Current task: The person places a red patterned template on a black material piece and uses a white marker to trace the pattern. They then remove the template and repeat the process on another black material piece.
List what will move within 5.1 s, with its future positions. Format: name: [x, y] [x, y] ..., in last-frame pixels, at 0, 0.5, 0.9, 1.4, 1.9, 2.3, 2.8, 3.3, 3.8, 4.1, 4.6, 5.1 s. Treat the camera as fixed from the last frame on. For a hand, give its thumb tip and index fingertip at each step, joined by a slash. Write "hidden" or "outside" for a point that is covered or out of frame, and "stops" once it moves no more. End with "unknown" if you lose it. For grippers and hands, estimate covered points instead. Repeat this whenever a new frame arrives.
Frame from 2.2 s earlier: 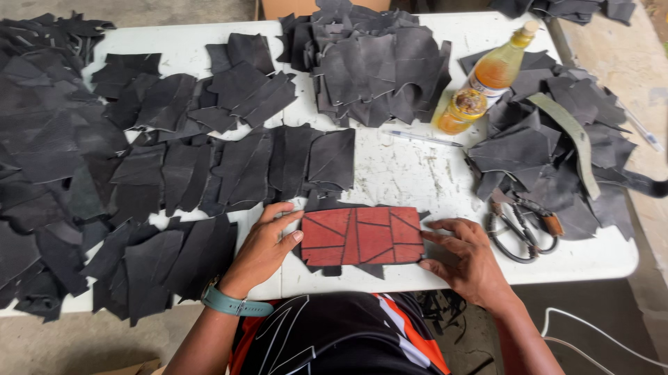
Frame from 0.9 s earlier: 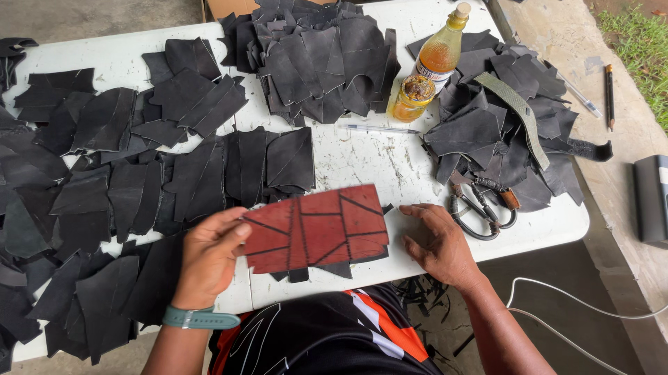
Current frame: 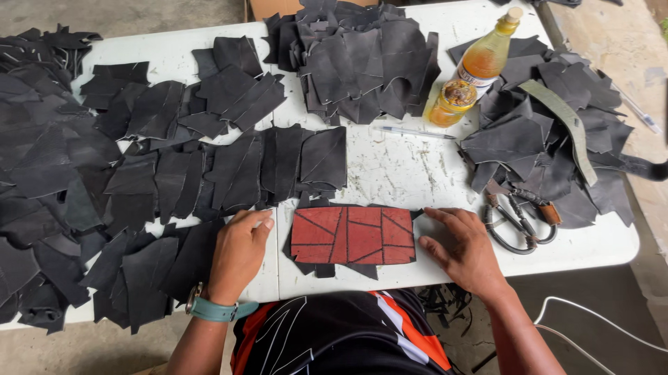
red patterned template: [353, 235] [352, 234] [356, 240] [398, 213] [431, 219] [431, 219] [431, 219] [431, 219] [431, 219] [431, 219] [393, 184] [308, 255]
wide black leather patch: [362, 270] [362, 270] [362, 270] [362, 270] [371, 263] [360, 265] [338, 242] [310, 261] [293, 248] [317, 255] stops
narrow black leather piece: [325, 270] [325, 270] [325, 270] [310, 241] [323, 248] [312, 250] [313, 181] [354, 246] [399, 243] [469, 258] [473, 274] [432, 256]
left hand: [273, 219]/[270, 212] [304, 243]/[287, 221] [304, 243]/[289, 207] [299, 233]/[299, 216] [315, 234]/[323, 221] [318, 223]/[324, 217] [307, 229]/[313, 199] [317, 217]/[316, 195] [320, 238]/[321, 217] [361, 213]/[364, 182] [359, 168]/[356, 154] [268, 240]/[253, 214]
right hand: [420, 241]/[427, 210] [422, 237]/[429, 210] [427, 228]/[440, 198] [418, 209]/[422, 196] [348, 230]/[340, 203] [346, 239]/[346, 222] [350, 193]/[359, 183] [347, 231]/[338, 207] [403, 219]/[409, 210] [460, 227]/[460, 208] [462, 247]/[457, 228] [422, 231]/[433, 185]

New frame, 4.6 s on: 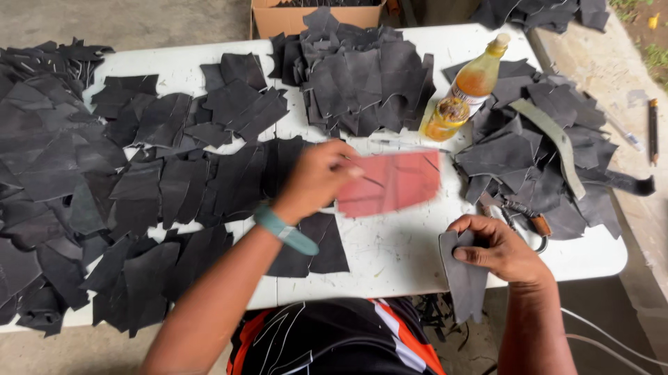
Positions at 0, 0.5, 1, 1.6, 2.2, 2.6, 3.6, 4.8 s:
red patterned template: [388, 182] [309, 251] [324, 240] [327, 232] [333, 226] [389, 171] [332, 226] [333, 235]
narrow black leather piece: [463, 273] [425, 255] [403, 243] stops
left hand: [357, 174]/[354, 161] [267, 242]/[253, 217] [272, 241]/[270, 214] [275, 245]/[275, 221] [276, 245]/[276, 222] [273, 244]/[275, 220] [270, 234]/[274, 218] [271, 242]/[270, 221]
right hand: [455, 253]/[450, 234] [416, 236]/[427, 192] [382, 268]/[363, 219] [381, 257]/[363, 215] [390, 256]/[371, 197] [433, 218]/[441, 154] [392, 259]/[373, 201] [377, 235]/[390, 201]

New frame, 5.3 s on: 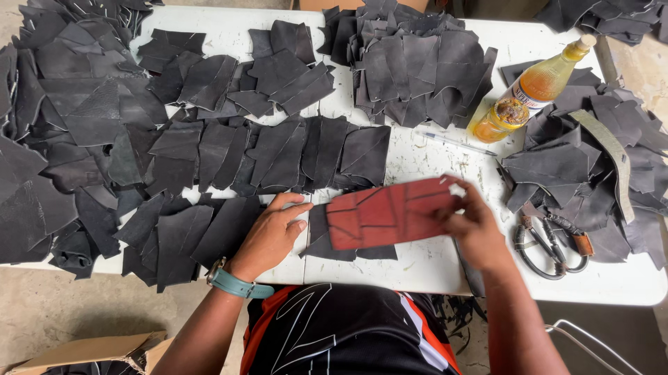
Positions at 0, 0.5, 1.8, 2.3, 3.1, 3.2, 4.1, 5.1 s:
red patterned template: [391, 214] [400, 198] [373, 231] [373, 227] [381, 223] [375, 223] [380, 228] [370, 229]
narrow black leather piece: [470, 269] [470, 269] [470, 269] [470, 269] [499, 239] [496, 240] [439, 221] [423, 229]
left hand: [305, 222]/[311, 205] [366, 187]/[358, 170] [319, 232]/[315, 208] [318, 230]/[313, 207] [383, 235]/[390, 199] [403, 232]/[414, 196] [406, 228]/[413, 199] [320, 259]/[320, 212]
right hand: [445, 212]/[448, 173] [433, 215]/[443, 134] [412, 216]/[419, 190] [410, 213]/[420, 188] [477, 283]/[502, 230] [474, 289]/[498, 235] [432, 265]/[441, 239] [427, 283]/[439, 203]

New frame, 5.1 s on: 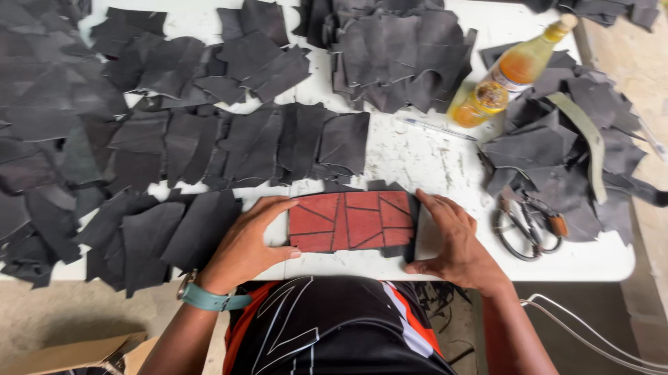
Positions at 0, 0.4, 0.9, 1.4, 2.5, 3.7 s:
red patterned template: [350, 221] [347, 220] [350, 220] [349, 222] [353, 223] [371, 217]
wide black leather patch: [336, 189] [336, 189] [336, 189] [336, 189] [336, 189] [356, 179]
narrow black leather piece: [405, 224] [406, 219] [407, 220] [408, 224] [405, 222] [432, 213]
left hand: [297, 254]/[296, 204] [294, 256]/[297, 214] [297, 254]/[299, 212] [297, 257]/[299, 214] [246, 210]/[257, 173] [316, 219]/[312, 185]
right hand: [407, 275]/[421, 193] [405, 275]/[421, 192] [401, 274]/[416, 194] [408, 274]/[419, 192] [423, 270]/[447, 181] [423, 220]/[432, 191]

